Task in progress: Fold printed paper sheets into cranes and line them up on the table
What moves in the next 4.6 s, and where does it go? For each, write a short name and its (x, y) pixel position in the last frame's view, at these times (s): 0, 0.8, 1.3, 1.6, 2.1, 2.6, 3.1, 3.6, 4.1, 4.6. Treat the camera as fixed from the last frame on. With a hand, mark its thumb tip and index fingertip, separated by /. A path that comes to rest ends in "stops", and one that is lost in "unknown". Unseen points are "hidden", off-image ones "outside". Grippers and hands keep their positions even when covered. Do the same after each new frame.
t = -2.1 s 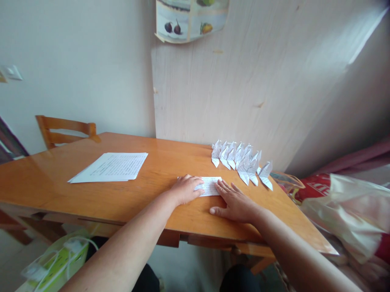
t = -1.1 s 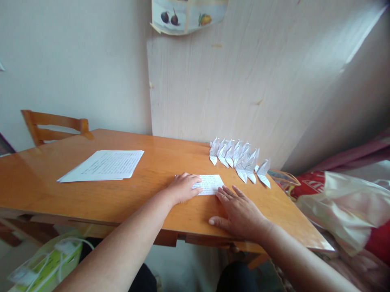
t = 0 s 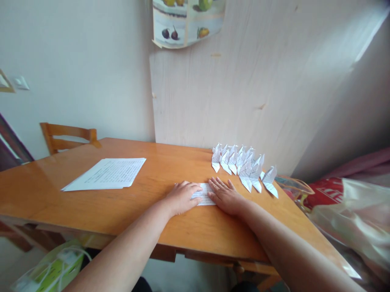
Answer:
left hand: (201, 199)/(204, 190) (211, 201)/(203, 190) (205, 204)/(203, 189) (202, 205)/(202, 188) (194, 206)/(190, 181) (185, 207)/(180, 178) (175, 208)/(169, 177) (182, 196)/(187, 183) (194, 206)/(197, 199) (196, 194)/(193, 200)

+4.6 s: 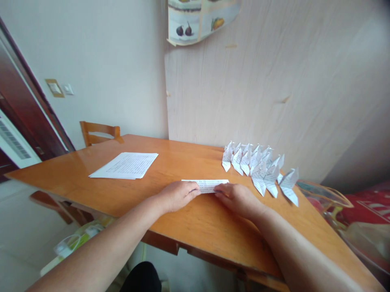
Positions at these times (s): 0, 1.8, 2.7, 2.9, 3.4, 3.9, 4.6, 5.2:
folded printed paper sheet: (207, 187) (209, 183) (217, 187) (215, 186) (212, 198) (214, 200) (210, 201) (210, 203)
left hand: (200, 191)/(198, 196) (204, 170)/(204, 176) (181, 180)/(179, 185) (173, 174)/(173, 179) (206, 188)/(208, 189) (210, 195)/(212, 193) (210, 195)/(213, 190) (209, 195)/(211, 189)
right hand: (218, 194)/(215, 194) (232, 171)/(230, 162) (238, 168)/(235, 173) (234, 170)/(232, 172) (227, 182)/(230, 187) (232, 182)/(231, 185) (222, 198)/(217, 200) (220, 205)/(217, 210)

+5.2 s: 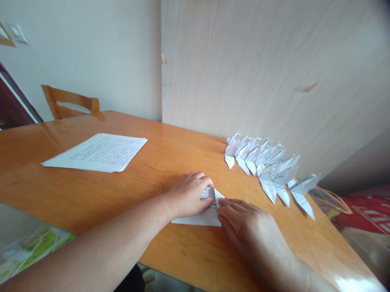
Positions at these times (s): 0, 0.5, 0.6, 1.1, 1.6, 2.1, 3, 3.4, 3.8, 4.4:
left hand: (210, 199)/(212, 191) (210, 199)/(216, 188) (209, 199)/(217, 187) (207, 198)/(214, 187) (208, 198)/(215, 191) (209, 198)/(215, 192) (211, 200)/(216, 191) (210, 200)/(215, 192) (210, 200)/(214, 186) (209, 198)/(207, 185)
right hand: (226, 218)/(221, 223) (225, 218)/(220, 224) (226, 218)/(220, 224) (226, 220)/(223, 228) (226, 221)/(224, 230) (225, 220)/(223, 230) (226, 218)/(221, 225) (230, 199)/(225, 201) (226, 203)/(223, 193) (224, 210)/(221, 190)

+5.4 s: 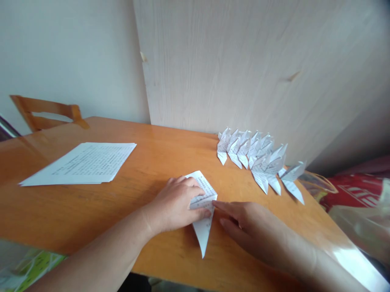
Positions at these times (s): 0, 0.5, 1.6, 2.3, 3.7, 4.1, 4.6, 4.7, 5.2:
folded printed paper sheet: (201, 207) (201, 202) (202, 199) (200, 200) (201, 205) (200, 202) (200, 202) (199, 203) (199, 197)
left hand: (212, 213)/(208, 203) (209, 212)/(210, 200) (208, 231)/(219, 218) (209, 234)/(218, 214) (203, 230)/(213, 215) (204, 232)/(213, 212) unknown
right hand: (226, 218)/(216, 219) (229, 221)/(214, 206) unknown

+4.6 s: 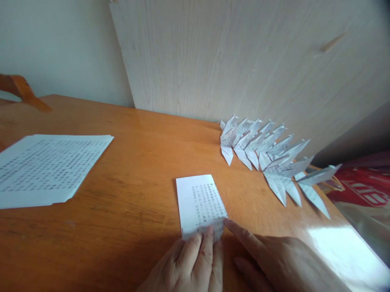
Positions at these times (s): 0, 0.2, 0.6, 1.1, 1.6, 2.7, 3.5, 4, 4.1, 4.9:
folded printed paper sheet: (202, 221) (202, 222) (202, 218) (207, 229) (222, 254) (204, 231) (198, 237) (198, 234) stops
right hand: (244, 257)/(223, 236) (245, 259)/(221, 234) (242, 244)/(225, 223) (235, 216)/(227, 215) (232, 214)/(227, 217) (234, 211)/(240, 221) (224, 254)/(207, 239) (225, 254)/(209, 245) stops

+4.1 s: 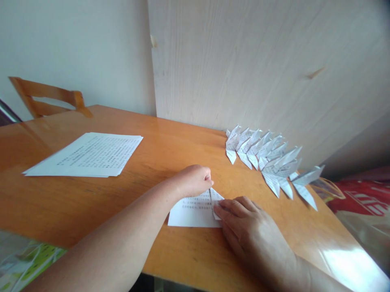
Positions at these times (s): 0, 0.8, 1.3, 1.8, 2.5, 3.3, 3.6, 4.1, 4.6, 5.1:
right hand: (226, 221)/(215, 216) (226, 222)/(217, 216) (225, 222)/(217, 217) (226, 223)/(216, 213) (227, 224)/(216, 213) (223, 229)/(216, 219) (219, 233)/(216, 224) (219, 233)/(215, 219) (218, 232)/(214, 214) (218, 232)/(214, 218)

